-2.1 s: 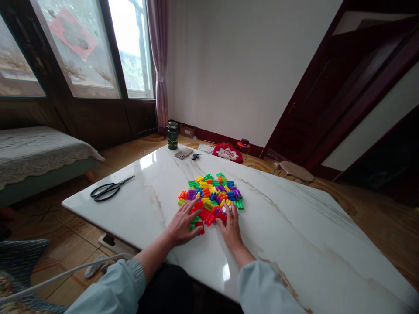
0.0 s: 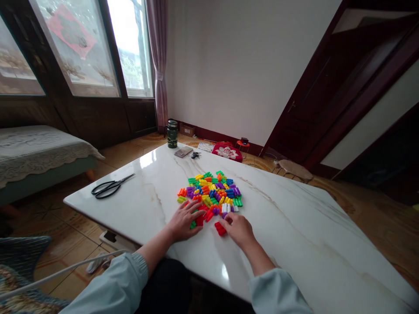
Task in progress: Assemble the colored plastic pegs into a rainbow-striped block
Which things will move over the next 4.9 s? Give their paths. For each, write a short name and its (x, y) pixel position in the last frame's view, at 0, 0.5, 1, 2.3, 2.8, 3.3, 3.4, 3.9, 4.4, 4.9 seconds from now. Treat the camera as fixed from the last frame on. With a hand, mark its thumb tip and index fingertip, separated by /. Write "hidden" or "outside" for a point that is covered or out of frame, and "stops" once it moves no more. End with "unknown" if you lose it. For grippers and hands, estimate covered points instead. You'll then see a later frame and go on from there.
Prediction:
red peg block: (220, 229) (210, 227) (209, 225) (244, 187) stops
red peg block: (200, 221) (200, 221) (200, 221) (200, 221) (200, 221) (200, 221) (200, 221) (198, 220) (226, 261) hidden
left hand: (200, 227)/(207, 212) (200, 222)/(203, 202) (193, 211)/(195, 199) (197, 218)/(199, 204) (197, 217)/(199, 204) (193, 213)/(199, 204) stops
right hand: (222, 220)/(225, 224) (216, 222)/(212, 217) (209, 233)/(211, 222) (249, 185)/(247, 183) (248, 189)/(248, 183) (242, 199)/(243, 196) (223, 212)/(221, 210) (205, 225)/(198, 217) (228, 226)/(226, 232) (239, 256)/(237, 253)

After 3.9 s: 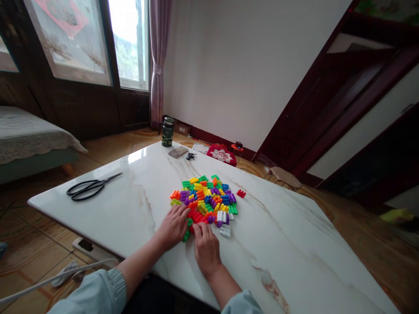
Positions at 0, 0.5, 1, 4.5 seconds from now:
red peg block: (192, 229) (221, 277) hidden hidden
left hand: (187, 221)/(193, 211) (187, 221)/(193, 211) (188, 221)/(192, 211) (112, 292)/(111, 300)
right hand: (199, 236)/(191, 226) (225, 237)/(222, 244) (236, 273)/(233, 269) (204, 299)/(202, 267)

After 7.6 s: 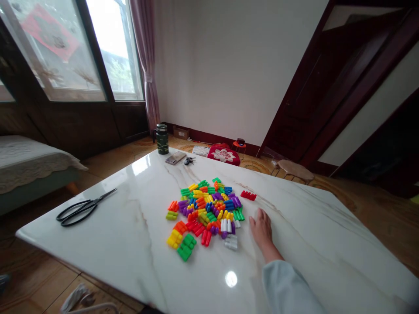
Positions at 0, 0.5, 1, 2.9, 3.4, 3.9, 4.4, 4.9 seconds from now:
red peg block: (192, 225) (192, 225) (192, 225) hidden hidden (233, 221) (251, 203) (247, 202)
right hand: (252, 217)/(258, 209) (252, 234)/(256, 223) (256, 237)/(256, 223) unknown

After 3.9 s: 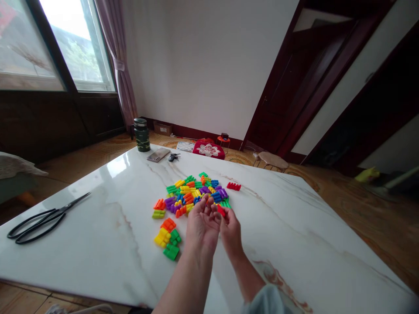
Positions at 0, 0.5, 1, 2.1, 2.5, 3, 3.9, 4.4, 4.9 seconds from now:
red peg block: (221, 211) (236, 192) (233, 192) (230, 189) (230, 189) (230, 189) (230, 189) (230, 189) hidden
red peg block: (189, 226) (189, 226) (189, 226) (189, 226) (195, 230) (217, 211) (240, 191) (237, 191) (237, 189)
left hand: (208, 200)/(207, 196) (204, 197)/(202, 194) (203, 197)/(202, 194) (164, 184)/(172, 178) (170, 190)/(176, 186) (185, 191)/(186, 187) (196, 190)/(196, 185) stops
right hand: (224, 210)/(222, 207) (239, 194)/(236, 193) (234, 195)/(233, 198) (236, 195)/(235, 193) (202, 230)/(197, 227) (190, 232)/(192, 232) (240, 193)/(239, 192) (240, 196)/(238, 195) (240, 194)/(241, 190)

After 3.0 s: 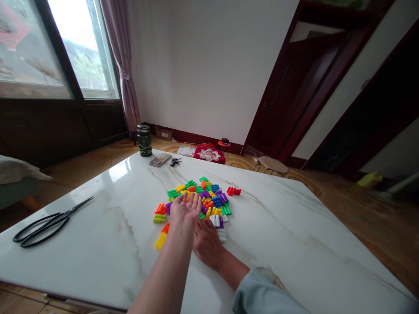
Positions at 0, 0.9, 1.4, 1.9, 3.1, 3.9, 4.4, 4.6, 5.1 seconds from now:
red peg block: (218, 215) (240, 195) (237, 195) (237, 194) hidden hidden hidden hidden hidden
red peg block: (205, 237) (205, 237) (205, 237) (205, 237) (205, 237) (206, 251) (248, 204) (245, 198) (244, 195)
single purple peg: (236, 223) (236, 223) (236, 223) hidden (226, 248) hidden hidden hidden hidden
left hand: (186, 195)/(187, 192) (197, 195)/(196, 189) (196, 196)/(195, 190) (197, 196)/(195, 190) (188, 196)/(187, 189) (188, 196)/(187, 189) (192, 196)/(190, 189) (193, 196)/(192, 190) (195, 197)/(193, 191)
right hand: (191, 237)/(192, 237) (240, 197)/(239, 197) (240, 200)/(238, 199) (240, 199)/(241, 195) (223, 249)/(219, 247) (209, 250)/(207, 249) (250, 206)/(246, 203) (246, 201)/(244, 195) (244, 198)/(246, 190)

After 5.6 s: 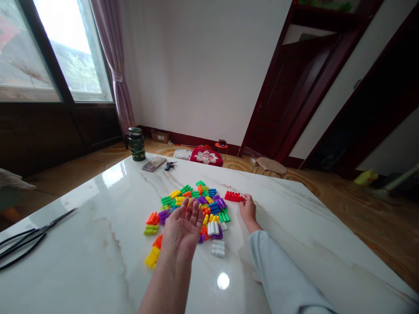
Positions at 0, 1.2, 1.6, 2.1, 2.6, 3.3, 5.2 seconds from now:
left hand: (189, 206)/(187, 198) (177, 208)/(176, 199) (155, 210)/(154, 201) (152, 209)/(154, 202) (159, 209)/(162, 202) (206, 255)/(205, 242) (242, 247)/(240, 240)
right hand: (243, 203)/(243, 195) (236, 227)/(239, 215) stops

